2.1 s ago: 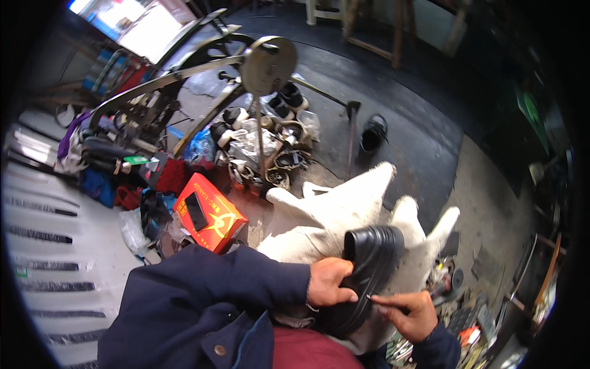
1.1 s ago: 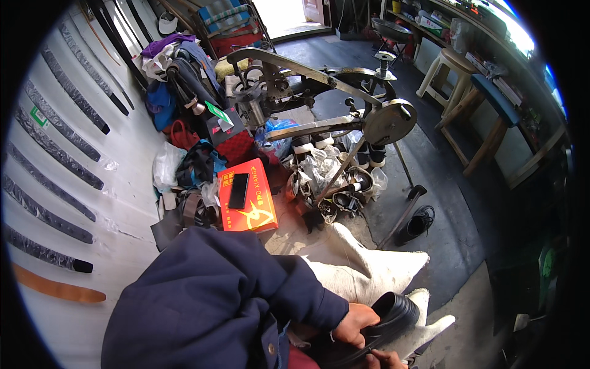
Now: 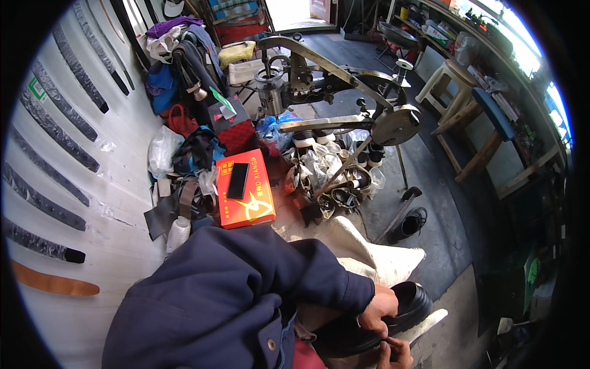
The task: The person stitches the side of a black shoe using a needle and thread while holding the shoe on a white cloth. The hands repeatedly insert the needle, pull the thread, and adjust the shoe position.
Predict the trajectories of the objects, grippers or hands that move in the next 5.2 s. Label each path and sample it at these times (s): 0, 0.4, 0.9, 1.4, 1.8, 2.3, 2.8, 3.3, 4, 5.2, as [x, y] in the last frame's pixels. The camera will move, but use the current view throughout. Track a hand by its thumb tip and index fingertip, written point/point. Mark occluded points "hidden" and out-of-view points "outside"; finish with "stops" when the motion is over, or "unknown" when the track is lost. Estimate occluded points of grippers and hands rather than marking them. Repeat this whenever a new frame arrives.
black leather shoe: [387, 318] [388, 320] [387, 316] [388, 316] [387, 317] [386, 313] [388, 314] [376, 310] [392, 311] [387, 313]
stitching awl needle: [385, 343] [387, 343] [390, 342] [395, 361] [400, 359] [378, 364] [383, 353] [386, 340] [382, 346] [381, 342]
thin dark thread: hidden hidden hidden hidden hidden hidden hidden [382, 298] [381, 334] hidden
left hand: [381, 336]/[380, 319] [378, 335]/[377, 321] [382, 331]/[372, 323] [384, 328]/[383, 317] [379, 322]/[375, 311] [377, 333]/[388, 305] [374, 326]/[385, 305] [405, 238]/[384, 254] [374, 328]/[385, 329] [375, 172]/[384, 189]
right hand: [381, 344]/[386, 338] [381, 342]/[385, 338] [371, 337]/[384, 334] [387, 354]/[391, 353] [408, 363]/[396, 350] [381, 365]/outside [368, 343]/[375, 355] [365, 332]/[382, 339] [377, 345]/[384, 338] [376, 338]/[375, 342]

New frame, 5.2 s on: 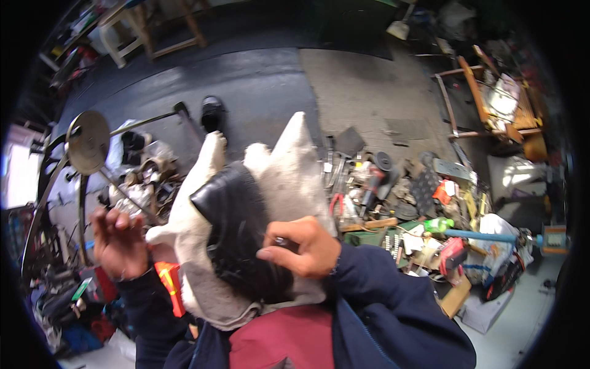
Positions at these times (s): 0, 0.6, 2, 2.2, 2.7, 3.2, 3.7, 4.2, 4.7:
stitching awl needle: [282, 243] [295, 255] [315, 226] [285, 246] [273, 244] [280, 245] [277, 244] [283, 238] [274, 237]
left hand: [91, 218]/[101, 217] [78, 192]/[85, 206] [255, 253]/[231, 262] [259, 254]/[255, 251] [260, 255]/[251, 251] [255, 255]/[252, 249] [255, 252]/[254, 246] stops
right hand: [268, 253]/[280, 250] [272, 253]/[292, 254] [319, 235]/[308, 209] [298, 259]/[280, 237] [294, 259]/[275, 243] [286, 256]/[273, 238] [286, 250]/[273, 235] [294, 248]/[279, 231] [291, 249]/[274, 232]

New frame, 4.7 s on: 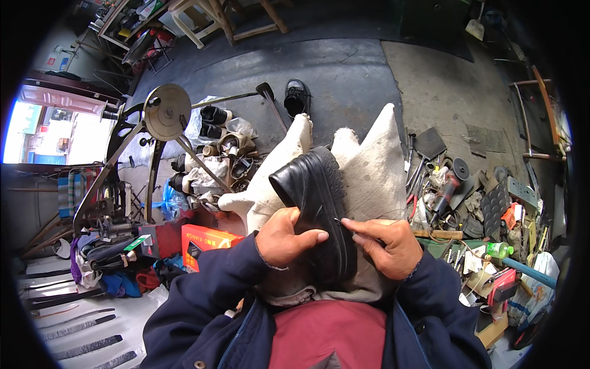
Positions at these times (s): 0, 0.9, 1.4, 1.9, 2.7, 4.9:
black leather shoe: [319, 212] [320, 213] [319, 213] [318, 214] [341, 205] [334, 185]
stitching awl needle: [346, 225] [358, 244] [349, 242] [350, 240] [359, 233] [373, 205]
left hand: [326, 236]/[323, 229] [324, 239]/[321, 238] [321, 239]/[289, 237] [319, 245]/[312, 238] [343, 242]/[329, 230] [339, 212]/[325, 202]
right hand: [359, 241]/[347, 221] [373, 258]/[360, 236] [368, 262]/[353, 241] [367, 253]/[351, 239] [363, 239]/[352, 221] [368, 211]/[367, 202]

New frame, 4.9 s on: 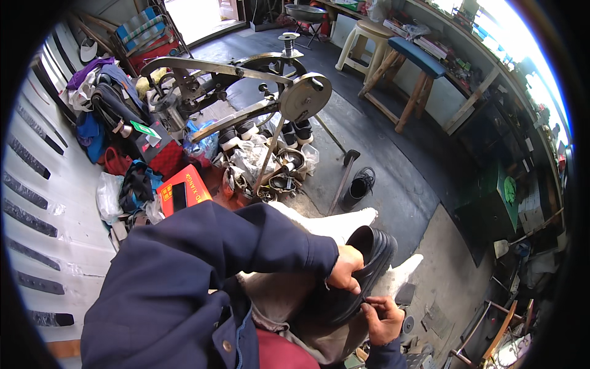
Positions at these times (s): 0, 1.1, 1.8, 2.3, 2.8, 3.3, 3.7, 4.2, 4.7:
black leather shoe: [365, 275] [362, 277] [361, 278] [340, 288] [338, 283] [355, 274] [357, 270] [357, 270] [343, 281]
stitching awl needle: [371, 304] [380, 326] [380, 314] [377, 307] [368, 310] [354, 323] [353, 318] [415, 332] [381, 324]
thin dark thread: hidden hidden hidden hidden hidden [361, 308] [353, 307] [385, 312] [358, 271]
left hand: [355, 293]/[346, 278] [361, 289]/[361, 281] [359, 293]/[351, 284] [352, 228]/[341, 252] [340, 224]/[327, 238] [345, 304]/[355, 301] [351, 293]/[355, 292] [352, 293]/[355, 290] [336, 222]/[339, 233]
right hand: [364, 306]/[369, 300] [370, 325]/[378, 323] [361, 314]/[371, 318] [348, 307]/[368, 309] [347, 309]/[363, 311] [359, 319]/[350, 315] [357, 322]/[358, 320] [426, 322]/[415, 321] [369, 316]/[368, 320]

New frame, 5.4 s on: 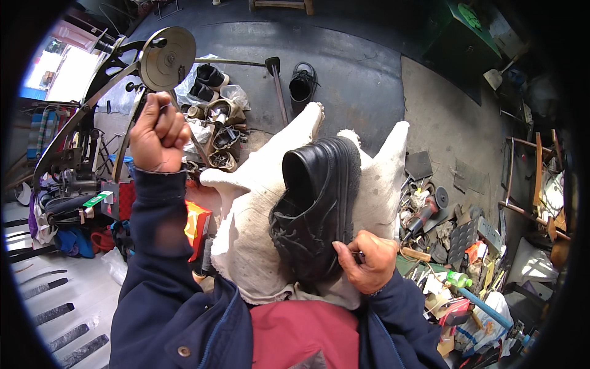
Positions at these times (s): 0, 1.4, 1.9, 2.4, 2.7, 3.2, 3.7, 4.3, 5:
black leather shoe: [318, 210] [307, 201] [312, 205] stops
stitching awl needle: [360, 256] [350, 250] [368, 244] [346, 242] [344, 242] [345, 245] [348, 250] [357, 239] [345, 254]
thin dark thread: [226, 159] hidden hidden hidden [366, 243] hidden hidden hidden hidden
left hand: [146, 97]/[162, 101] [313, 230]/[268, 217] [316, 238]/[317, 237] [322, 240]/[323, 236] [320, 240]/[321, 236] [316, 238]/[319, 236] [313, 236]/[317, 233] [322, 238]/[322, 236] [316, 241]/[315, 234]
right hand: [337, 245]/[356, 254] [337, 248]/[347, 247] [373, 254]/[372, 228] [355, 268]/[349, 242] [356, 257]/[346, 238] [347, 258]/[343, 237] [344, 252]/[343, 236] [350, 244]/[358, 230] [354, 274]/[350, 251]

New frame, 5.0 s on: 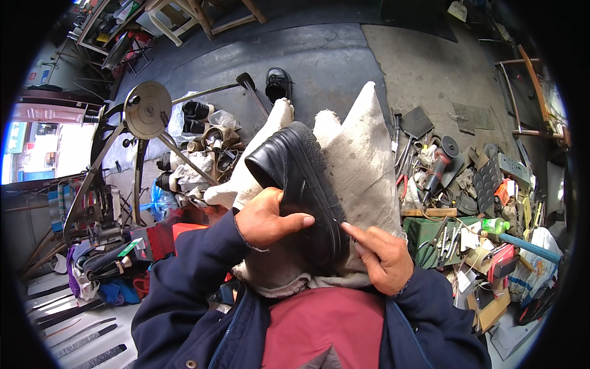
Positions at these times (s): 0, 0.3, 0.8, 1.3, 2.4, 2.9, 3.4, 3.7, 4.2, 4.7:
black leather shoe: [302, 192] [303, 192] [302, 193] [317, 194] [313, 190] [305, 197] [303, 199] [308, 190] [308, 195] [309, 190]
stitching awl needle: [345, 228] [344, 228] [341, 225] [346, 219] [352, 213] [350, 209] [348, 212] stops
left hand: [311, 223]/[312, 217] [311, 223]/[312, 217] [311, 224]/[313, 217] [328, 229]/[326, 215] [312, 200]/[301, 209] [277, 194]/[276, 193] [279, 176]/[280, 185] [321, 215]/[290, 207] [324, 222]/[296, 217] [316, 219]/[284, 223]
right hand: [362, 247]/[346, 224] [363, 248]/[346, 226] [362, 239]/[342, 223] [351, 229]/[341, 220] [346, 221]/[350, 209] [344, 219]/[348, 207] [343, 220]/[347, 207] [342, 220]/[347, 207] [344, 218]/[349, 208] [331, 231]/[350, 207]

